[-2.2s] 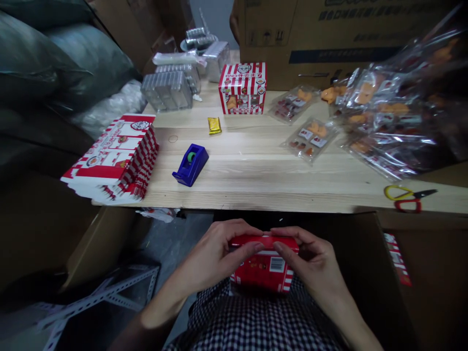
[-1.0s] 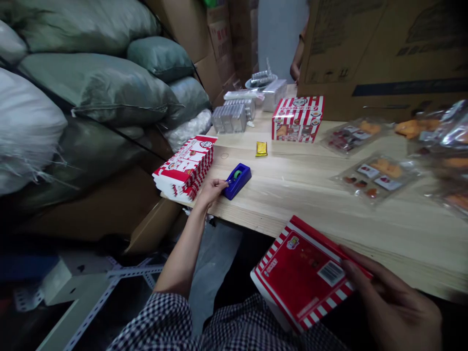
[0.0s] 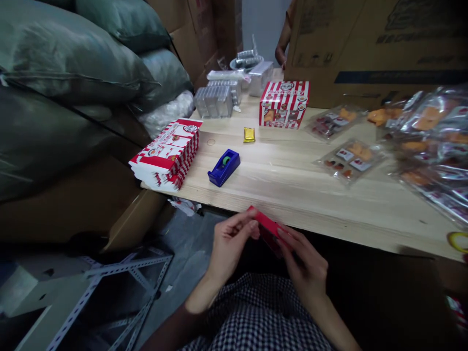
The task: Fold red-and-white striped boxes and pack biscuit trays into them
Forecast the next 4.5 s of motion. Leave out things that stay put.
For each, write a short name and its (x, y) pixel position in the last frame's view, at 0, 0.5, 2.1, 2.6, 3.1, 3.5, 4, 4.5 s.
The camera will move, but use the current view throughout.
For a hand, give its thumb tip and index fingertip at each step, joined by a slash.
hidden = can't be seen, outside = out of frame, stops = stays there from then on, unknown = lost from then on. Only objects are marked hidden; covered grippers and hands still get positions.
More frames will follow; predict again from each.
red-and-white striped box: (268, 230) (265, 224) (284, 188) (292, 182) (289, 186) (277, 189) (282, 201) (282, 205)
clear-wrapped biscuit tray: (349, 160) (349, 160) (349, 160) (317, 166) (266, 175) (208, 198) (225, 211) (219, 208)
left hand: (256, 222)/(256, 209) (265, 224)/(252, 208) (265, 178)/(263, 168) (270, 187)/(270, 172) (249, 193)/(256, 175) (196, 207)/(185, 196) (213, 209)/(211, 197) (210, 200)/(210, 188)
right hand: (283, 246)/(279, 232) (283, 247)/(277, 233) (364, 173)/(388, 169) unknown

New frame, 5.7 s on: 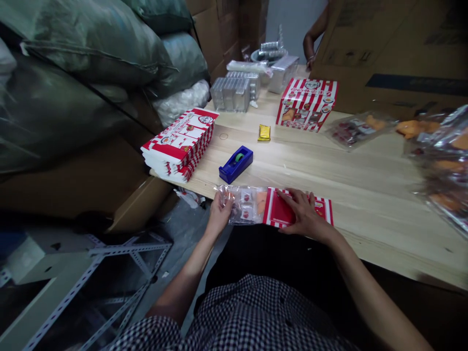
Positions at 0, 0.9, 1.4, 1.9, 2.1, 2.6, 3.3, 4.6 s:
red-and-white striped box: (297, 210) (293, 213) (293, 216) (297, 273) (312, 279) (294, 274) (281, 271) (284, 269)
clear-wrapped biscuit tray: (244, 206) (248, 206) (251, 189) (291, 213) (312, 207) (312, 223) (288, 231) (291, 232)
left hand: (236, 199)/(231, 192) (243, 199)/(237, 186) (244, 195)/(237, 176) (283, 210)/(287, 190) (300, 205)/(302, 183) (292, 207)/(297, 199) (273, 223)/(275, 231) (274, 230)/(279, 231)
right hand: (282, 228)/(278, 192) (279, 230)/(275, 196) (270, 227)/(282, 192) (314, 240)/(333, 214) (338, 225)/(350, 201) (339, 228)/(352, 206) (306, 244)/(298, 242) (312, 246)/(318, 231)

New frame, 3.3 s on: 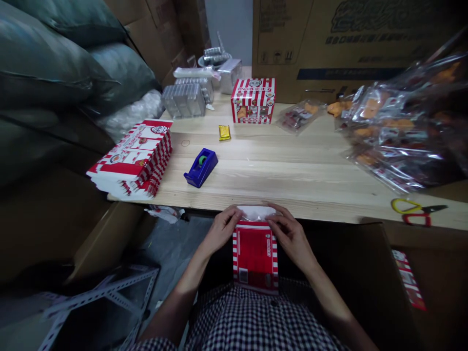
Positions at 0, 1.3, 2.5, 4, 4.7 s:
left hand: (241, 212)/(246, 219) (244, 219)/(249, 218) (243, 220)/(243, 224) (242, 224)/(246, 222) (243, 215)/(247, 207)
right hand: (271, 222)/(266, 222) (276, 222)/(279, 208) (266, 223)/(258, 218) (278, 228)/(273, 229) (270, 218)/(276, 200)

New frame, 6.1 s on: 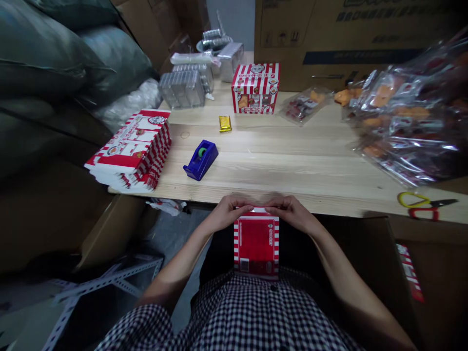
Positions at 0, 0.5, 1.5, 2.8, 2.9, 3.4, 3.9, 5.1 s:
left hand: (254, 209)/(258, 209) (254, 211)/(258, 210) (253, 216)/(258, 216) (247, 216)/(257, 213) (246, 217)/(257, 213) (244, 222)/(254, 217) (245, 223)/(249, 219) (187, 173)/(187, 176)
right hand: (265, 211)/(261, 212) (267, 211)/(259, 211) (271, 224)/(262, 212) (273, 223)/(262, 211) (273, 222)/(262, 212) (273, 224)/(262, 219) (271, 224)/(266, 222) (277, 220)/(275, 217)

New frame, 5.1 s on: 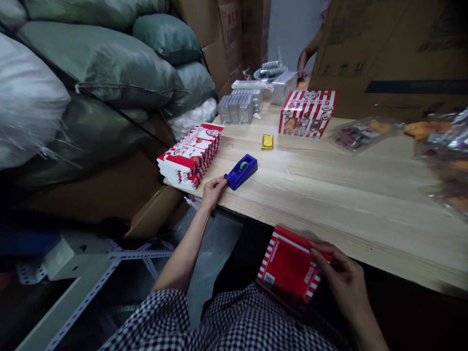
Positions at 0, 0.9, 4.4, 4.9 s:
red-and-white striped box: (291, 266) (289, 244) outside hidden
left hand: (229, 180)/(227, 183) (283, 240)/(277, 226) (260, 185)/(262, 168) (203, 159)/(194, 162)
right hand: (314, 253)/(311, 249) (300, 260)/(290, 247) unknown

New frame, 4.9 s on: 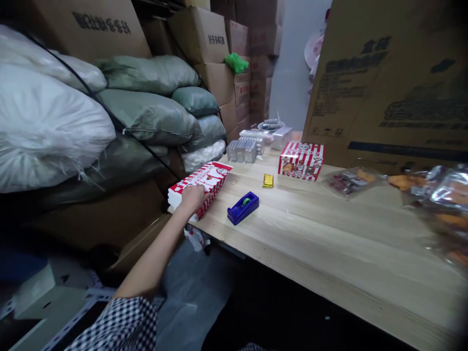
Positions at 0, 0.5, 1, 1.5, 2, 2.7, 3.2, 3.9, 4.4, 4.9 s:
red-and-white striped box: (203, 179) (251, 214) (305, 302) (299, 293) (294, 301) (296, 302) (294, 319) (297, 317) (297, 328) (297, 331)
left hand: (211, 192)/(203, 194) (216, 228)/(225, 227) (294, 297)/(286, 267) (292, 283)/(289, 271) (279, 266)/(279, 253) (279, 259)/(279, 247) (275, 270)/(275, 271) (281, 265)/(282, 245) (283, 270)/(288, 265) (292, 276)/(298, 268)

